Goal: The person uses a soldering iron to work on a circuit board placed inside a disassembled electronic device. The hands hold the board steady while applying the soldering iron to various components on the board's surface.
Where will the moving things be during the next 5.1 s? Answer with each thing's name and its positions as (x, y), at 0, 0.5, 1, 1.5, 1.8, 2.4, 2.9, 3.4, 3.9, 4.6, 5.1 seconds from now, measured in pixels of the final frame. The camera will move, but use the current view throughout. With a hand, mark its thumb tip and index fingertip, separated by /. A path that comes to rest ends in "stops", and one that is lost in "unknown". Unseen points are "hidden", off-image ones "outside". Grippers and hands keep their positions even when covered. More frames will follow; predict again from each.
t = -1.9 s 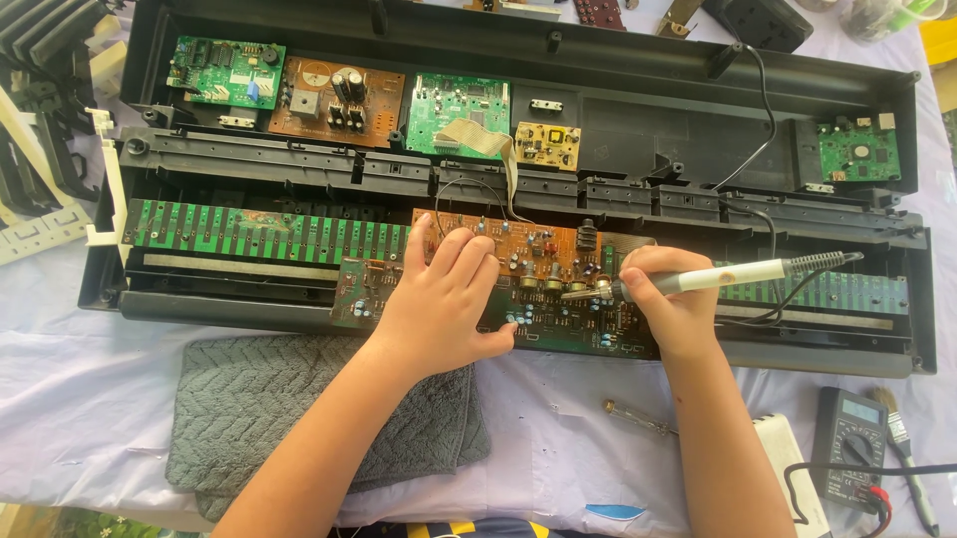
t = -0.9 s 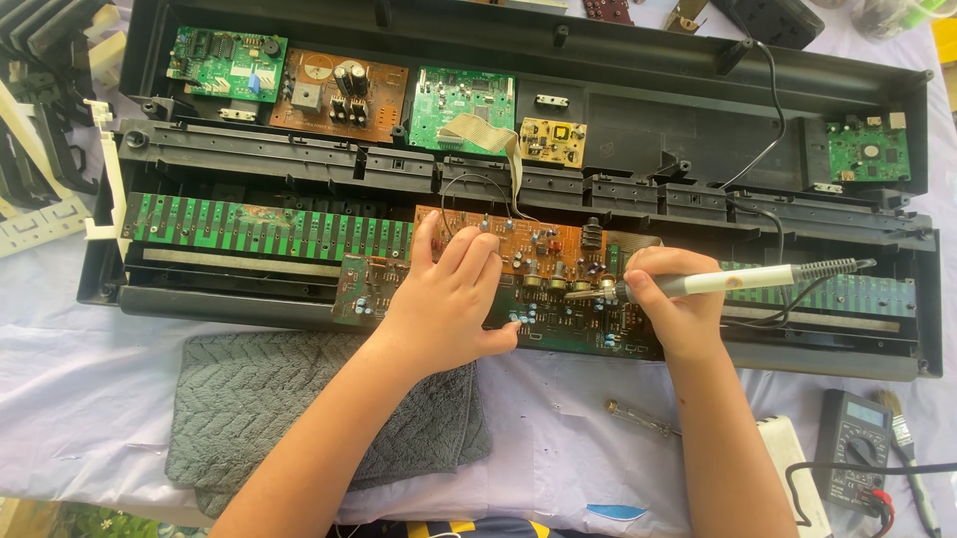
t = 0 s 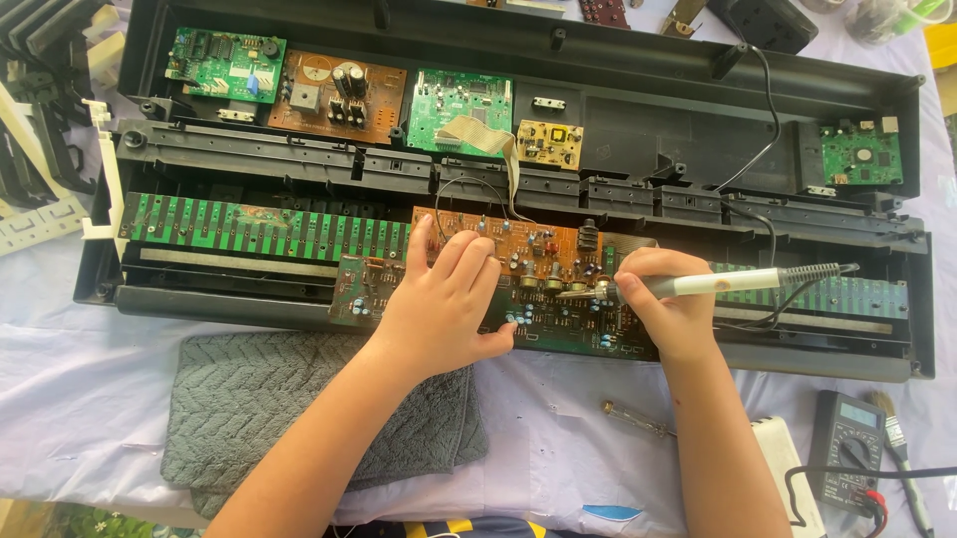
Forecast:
white and grey soldering iron: (697, 284) (696, 285) (695, 287) (693, 286) (694, 284) (692, 280) (693, 275) (692, 282) (686, 320) (689, 340) (692, 340)
left hand: (504, 321)/(487, 271) (506, 322)/(490, 279) (508, 317)/(496, 282) (506, 318)/(497, 281) (507, 316)/(492, 284) (506, 317)/(491, 281) (506, 319)/(490, 277) (510, 321)/(502, 295) (532, 389)/(531, 399) (525, 366)/(524, 371) (522, 367)/(515, 373)
right hand: (619, 273)/(620, 284) (618, 273)/(619, 286) (614, 276)/(617, 291) (615, 276)/(616, 290) (616, 275)/(616, 289) (614, 272)/(613, 285) (619, 263)/(615, 275) (612, 270)/(612, 283) (607, 299)/(614, 298) (620, 313)/(619, 309) (626, 313)/(624, 311)

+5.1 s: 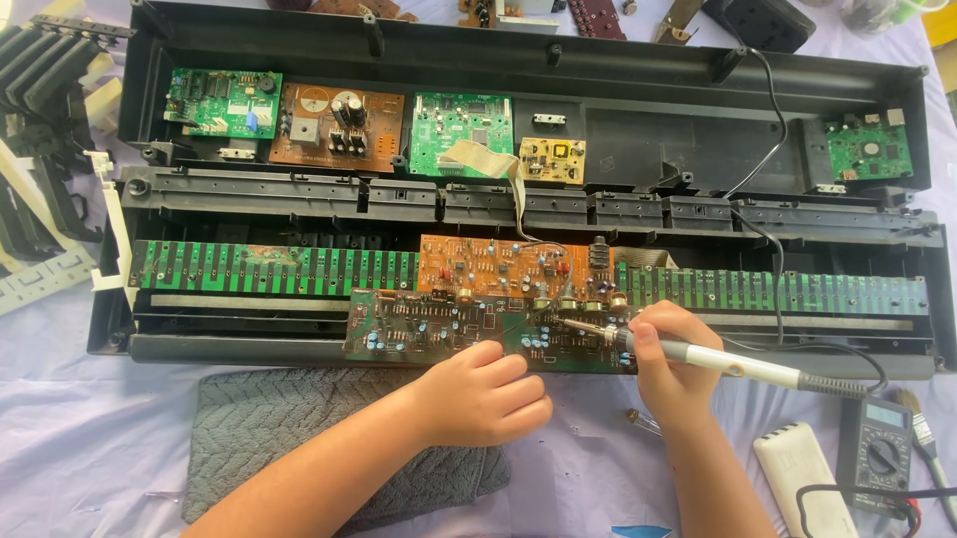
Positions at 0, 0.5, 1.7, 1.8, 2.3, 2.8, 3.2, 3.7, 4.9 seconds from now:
white and grey soldering iron: (709, 357) (706, 357) (694, 350) (691, 349) (686, 342) (685, 347) (678, 349) (679, 355) (670, 341)
right hand: (639, 332)/(637, 329) (634, 333)/(633, 329) (621, 327)/(621, 324) (618, 326)/(620, 325) (612, 328)/(636, 301) (614, 330)/(628, 313) (610, 332)/(623, 319) (608, 333)/(619, 326) (602, 326)/(609, 315)

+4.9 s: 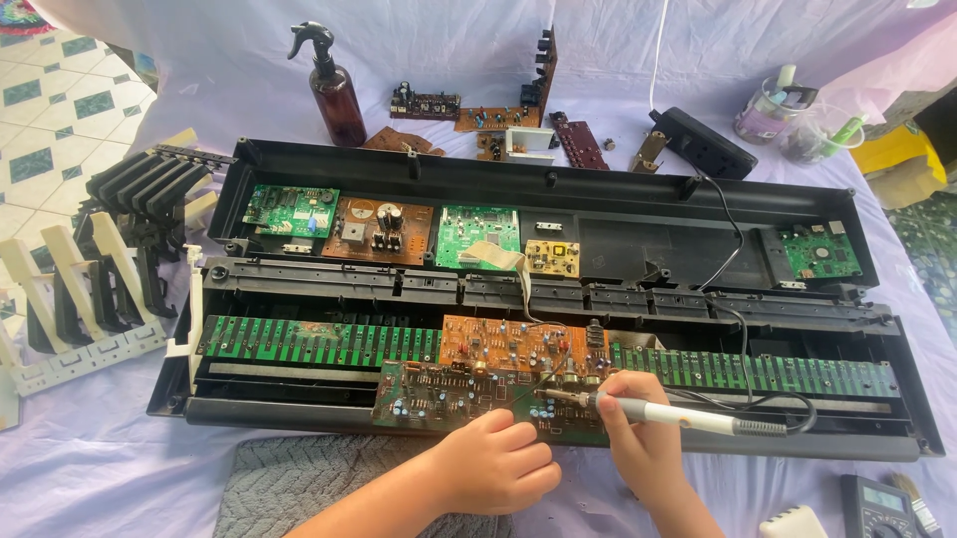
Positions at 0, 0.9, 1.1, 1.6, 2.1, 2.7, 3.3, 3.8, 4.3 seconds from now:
white and grey soldering iron: (662, 414) (635, 461) (615, 477) (611, 484) (579, 497) (571, 501) (546, 500) (556, 504) (677, 460)
left hand: (542, 469)/(536, 472) (541, 470)/(537, 471) (540, 472)/(539, 471) (539, 473)/(538, 471) (538, 471)/(538, 473) (534, 474)/(539, 475) (526, 489)/(509, 495) (523, 486)/(510, 491) (532, 479)/(519, 486)
right hand: (602, 402)/(607, 391) (573, 428)/(590, 419) (560, 436)/(579, 427) (560, 445)/(577, 434) (543, 458)/(558, 446) (543, 465)/(552, 452) (524, 461)/(536, 464) (539, 473)/(544, 468) (616, 426)/(629, 428)

